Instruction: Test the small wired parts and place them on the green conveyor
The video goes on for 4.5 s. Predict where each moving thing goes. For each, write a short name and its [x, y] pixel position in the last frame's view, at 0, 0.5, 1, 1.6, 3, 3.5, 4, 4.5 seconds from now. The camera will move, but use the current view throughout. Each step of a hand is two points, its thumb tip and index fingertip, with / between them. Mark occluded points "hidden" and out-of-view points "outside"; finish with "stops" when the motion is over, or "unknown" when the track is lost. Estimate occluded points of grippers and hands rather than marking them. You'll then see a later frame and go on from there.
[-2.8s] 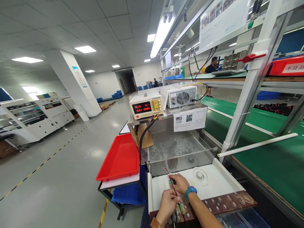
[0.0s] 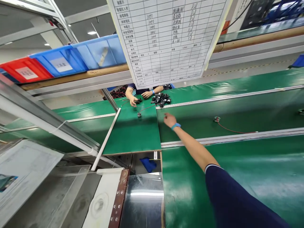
small round black part with red wires: [217, 119] [209, 121] [132, 220] outside outside outside outside outside
right hand: [165, 117]/[164, 114] [212, 123]/[208, 118] [152, 197]/[138, 191] outside outside outside outside outside

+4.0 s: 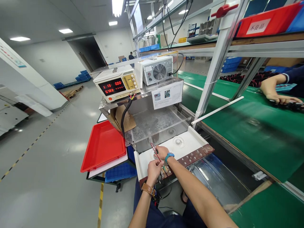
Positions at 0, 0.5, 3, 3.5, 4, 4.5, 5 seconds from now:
small round black part with red wires: [156, 151] [156, 152] [254, 110] stops
small round black part with red wires: hidden hidden hidden hidden outside [160, 194] [151, 152]
right hand: [155, 155]/[156, 150] [156, 155]/[156, 151] outside unknown

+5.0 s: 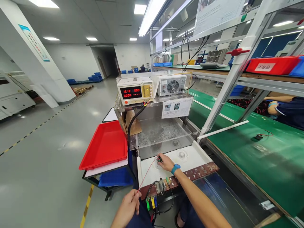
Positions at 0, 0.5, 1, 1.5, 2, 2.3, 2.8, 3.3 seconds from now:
left hand: [141, 190]/[141, 197] [157, 179]/[159, 188] [169, 168]/[167, 169] [169, 172]/[168, 171] stops

